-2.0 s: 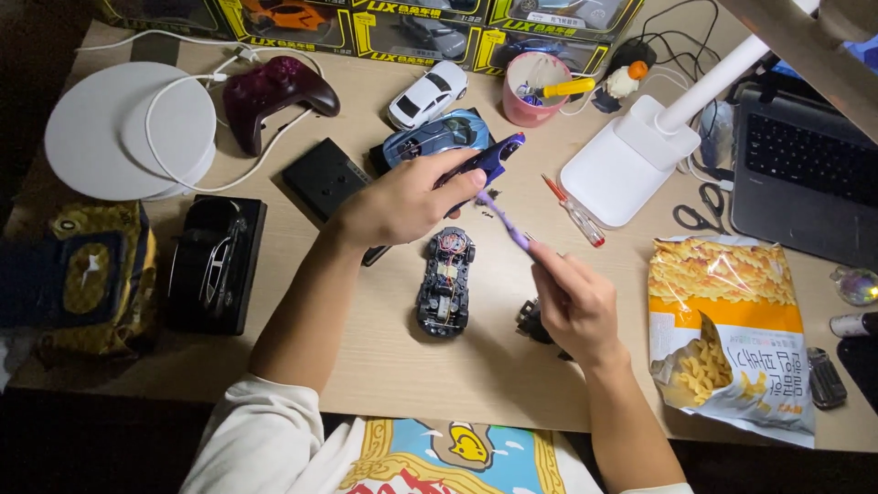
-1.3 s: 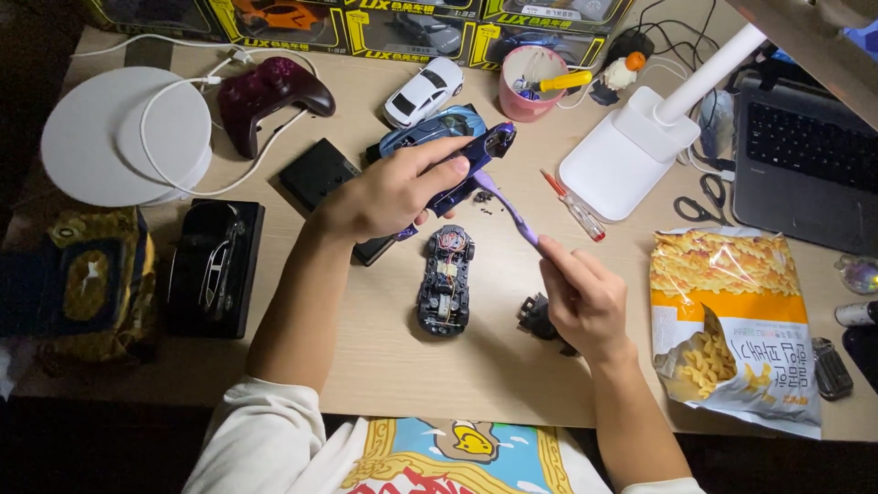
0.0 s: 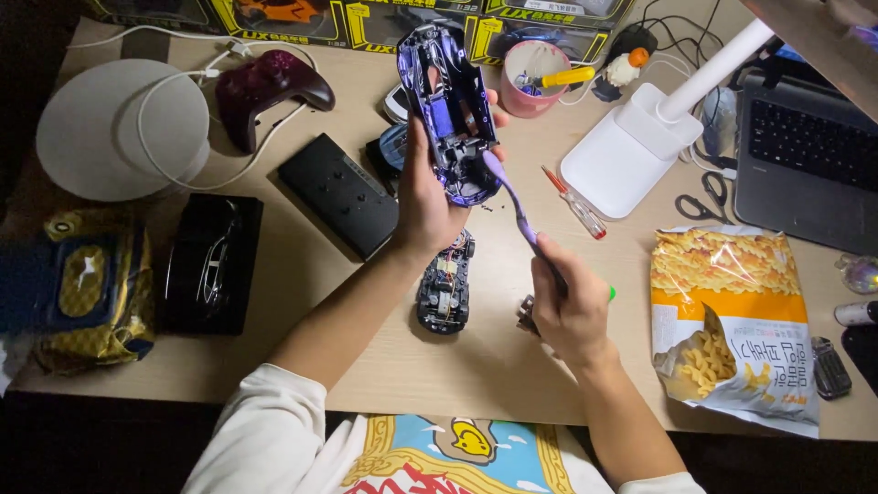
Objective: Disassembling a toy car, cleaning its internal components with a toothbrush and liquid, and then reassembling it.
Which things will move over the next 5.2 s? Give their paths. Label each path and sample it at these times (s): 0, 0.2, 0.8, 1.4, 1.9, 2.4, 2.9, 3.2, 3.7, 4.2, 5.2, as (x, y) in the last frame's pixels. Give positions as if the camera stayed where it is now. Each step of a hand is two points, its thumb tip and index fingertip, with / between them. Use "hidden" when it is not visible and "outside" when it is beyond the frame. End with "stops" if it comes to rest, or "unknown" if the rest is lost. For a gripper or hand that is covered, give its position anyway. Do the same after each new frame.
purple-blue toy car body shell: (450, 117) (452, 119) (453, 123) (477, 135) (498, 146) (495, 151) (471, 126) (469, 130) (477, 134) (464, 127) (477, 133)
purple and gray toothbrush: (525, 226) (524, 228) (523, 236) (568, 199) (514, 163) (514, 187) (540, 192) (482, 208) (475, 205) (471, 214) (487, 200)
left hand: (416, 119)/(486, 95) (419, 134)/(440, 92) (416, 139)/(449, 99) (438, 146)/(471, 109) (465, 144)/(499, 108) (457, 150)/(498, 118) (428, 144)/(489, 112) (432, 142)/(475, 95) (440, 151)/(474, 99) (423, 140)/(460, 89) (439, 154)/(462, 92)
right hand: (542, 264)/(543, 242) (541, 266)/(538, 244) (536, 274)/(539, 248) (591, 243)/(548, 249) (527, 187)/(510, 192) (531, 214)/(510, 215) (567, 236)/(557, 197) (501, 261)/(490, 230) (487, 266)/(482, 229) (479, 274)/(473, 238) (494, 246)/(491, 213)

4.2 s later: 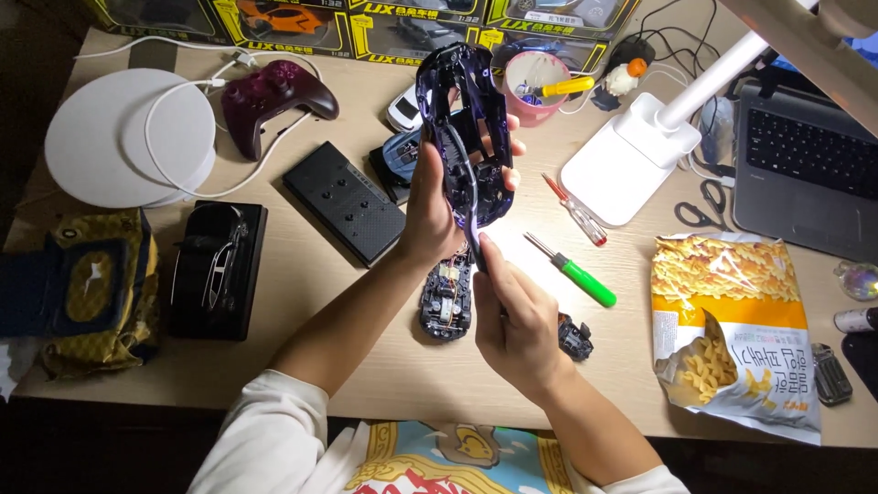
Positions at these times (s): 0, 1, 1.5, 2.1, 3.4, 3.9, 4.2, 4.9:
purple-blue toy car body shell: (466, 134) (479, 140) (487, 142) (496, 153) (491, 158) (493, 169) stops
purple and gray toothbrush: (473, 220) (490, 205) (572, 158) (562, 169) (608, 169) (606, 162) (602, 164) (583, 180)
left hand: (427, 147)/(463, 97) (442, 161)/(465, 100) (448, 138)/(481, 97) (461, 134)/(518, 122) (462, 132)/(518, 118) (465, 132)/(537, 160) (470, 143)/(538, 157) (469, 142)/(533, 154)
right hand: (482, 278)/(476, 243) (496, 251)/(493, 218) (583, 198)/(584, 179) (605, 210)/(591, 176) (652, 213)/(634, 182) (642, 205)/(627, 174) (641, 210)/(626, 176) (631, 218)/(612, 190)

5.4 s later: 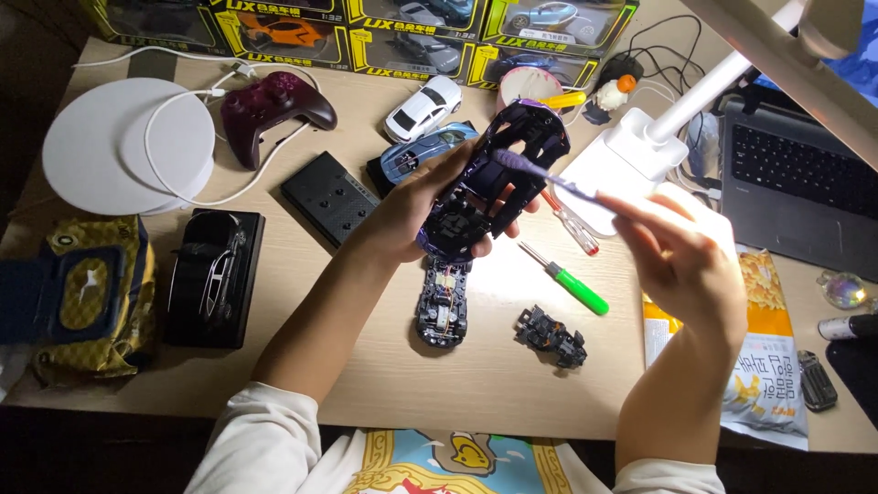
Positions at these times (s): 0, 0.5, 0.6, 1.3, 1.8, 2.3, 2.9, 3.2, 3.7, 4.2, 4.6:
purple-blue toy car body shell: (492, 180) (486, 172) (480, 165) (423, 132) (407, 127) (434, 147) (461, 166) (476, 199) (447, 223) (435, 265) (370, 308)
purple and gray toothbrush: (576, 189) (634, 207) (639, 224) (517, 364) (426, 401) (379, 377) (358, 363) (360, 362) (360, 354) stops
left hand: (469, 149)/(528, 166) (459, 141)/(521, 148) (451, 135)/(512, 140) (386, 102)/(461, 109) (365, 105)/(434, 97) (408, 151)/(442, 97) (445, 186)/(467, 125) (480, 230)/(486, 159) (468, 254)/(448, 165) (425, 288)/(454, 223) (350, 323)/(400, 279)
right hand: (618, 226)/(602, 197) (638, 252)/(646, 226) (637, 268)/(643, 237) (521, 388)/(523, 383) (447, 410)/(448, 393) (393, 388)/(407, 381) (382, 387)/(380, 364) (406, 388)/(405, 382) (442, 397)/(440, 392) (525, 346)/(517, 343) (546, 347)/(576, 311)

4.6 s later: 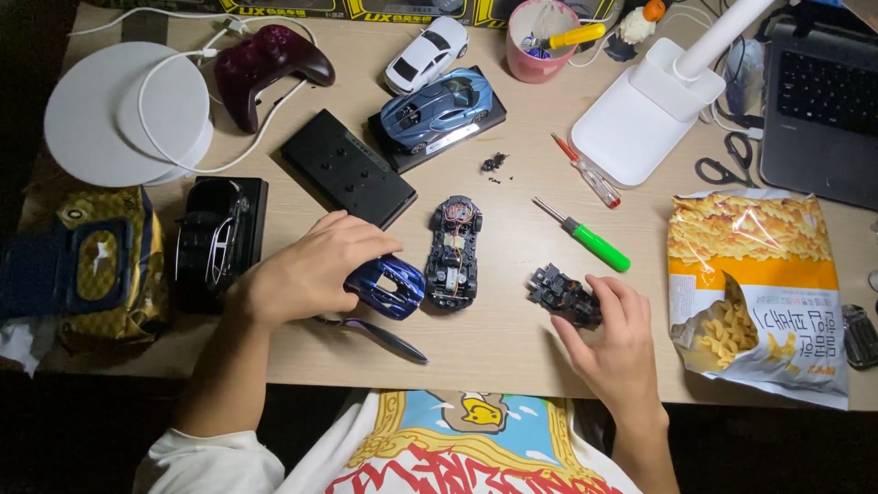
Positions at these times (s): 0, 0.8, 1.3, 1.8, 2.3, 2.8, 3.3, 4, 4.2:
purple-blue toy car body shell: (368, 279) (364, 274) (360, 266) (344, 264) stops
black toy car interior piece: (565, 296) (568, 285) (557, 295) (489, 253) (458, 241) (473, 234) (451, 257) stops
left hand: (351, 293)/(400, 247) (350, 290)/(388, 256) (340, 271)/(382, 249) (449, 273)/(450, 250) (458, 223)/(457, 211) (423, 214)/(433, 207) (429, 235)/(436, 228) (434, 241)/(443, 240) (433, 243)/(443, 242)
right hand: (557, 314)/(590, 275) (561, 304)/(596, 264) (561, 282)/(562, 272) (523, 260)/(519, 248) (484, 260)/(481, 233) (501, 237)/(494, 223) (478, 260)/(465, 243) (476, 262)/(466, 247) (473, 265)/(462, 247)

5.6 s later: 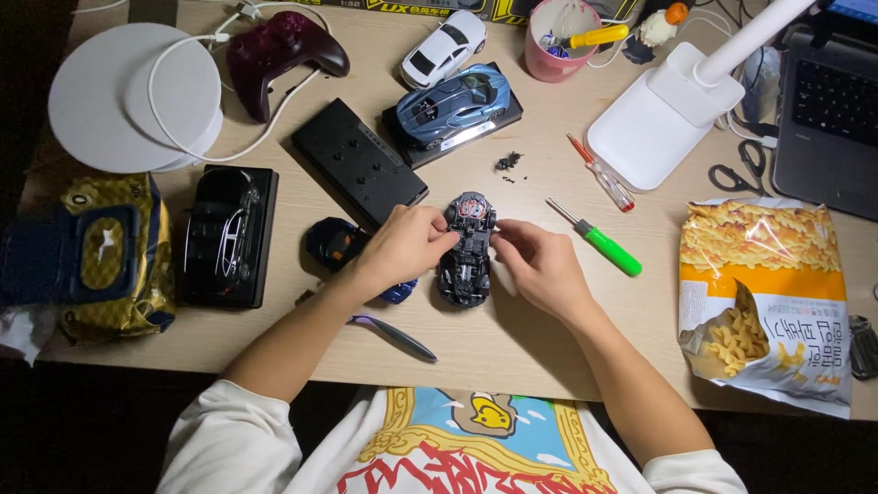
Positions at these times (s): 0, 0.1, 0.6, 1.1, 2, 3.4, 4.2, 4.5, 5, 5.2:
black toy car interior piece: (468, 255) (468, 254) (481, 258) (490, 262) (490, 260) (497, 263) (496, 270) (496, 270) (491, 277) (492, 277)
toy car chassis with wiring: (466, 250) (466, 249) (480, 248) (490, 249) (490, 247) (497, 248) (496, 255) (496, 255) (493, 262) (492, 262)
left hand: (454, 235)/(446, 235) (456, 236)/(445, 236) (469, 234)/(464, 244) (482, 234)/(478, 238) (483, 235)/(476, 238) (482, 242)/(482, 238) (484, 237)/(484, 242) (485, 236)/(483, 242) (497, 250)/(484, 253) (495, 250)/(483, 253)
right hand: (501, 243)/(494, 224) (498, 244)/(496, 222) (497, 232)/(492, 225) (505, 235)/(502, 245) (503, 237)/(497, 250) (520, 246)/(508, 246) (516, 239)/(515, 257) (518, 239)/(514, 253) (503, 246)/(507, 263) (501, 245)/(504, 262)

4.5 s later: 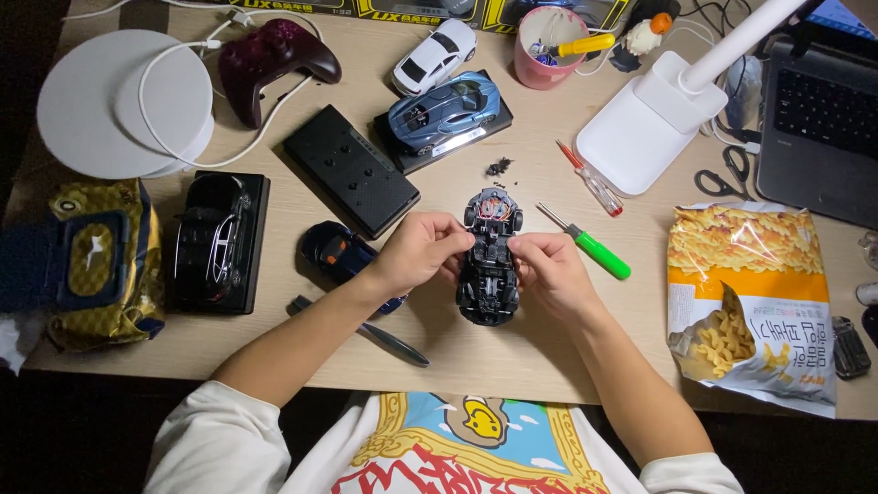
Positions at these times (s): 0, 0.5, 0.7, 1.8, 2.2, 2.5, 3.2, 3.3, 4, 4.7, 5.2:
left hand: (478, 239)/(476, 245) (489, 252)/(477, 255) (488, 253)/(476, 256) (482, 248)/(476, 252) (485, 254)/(480, 249) (482, 259)/(473, 253) (478, 239)/(481, 229) stops
right hand: (510, 242)/(507, 256) (495, 249)/(499, 266) (494, 248)/(497, 265) (498, 249)/(501, 271) (495, 255)/(513, 272) (496, 263)/(509, 278) (514, 251)/(497, 247) (512, 252)/(497, 248) (517, 250)/(492, 234) (515, 249)/(490, 239) (516, 239)/(509, 254)

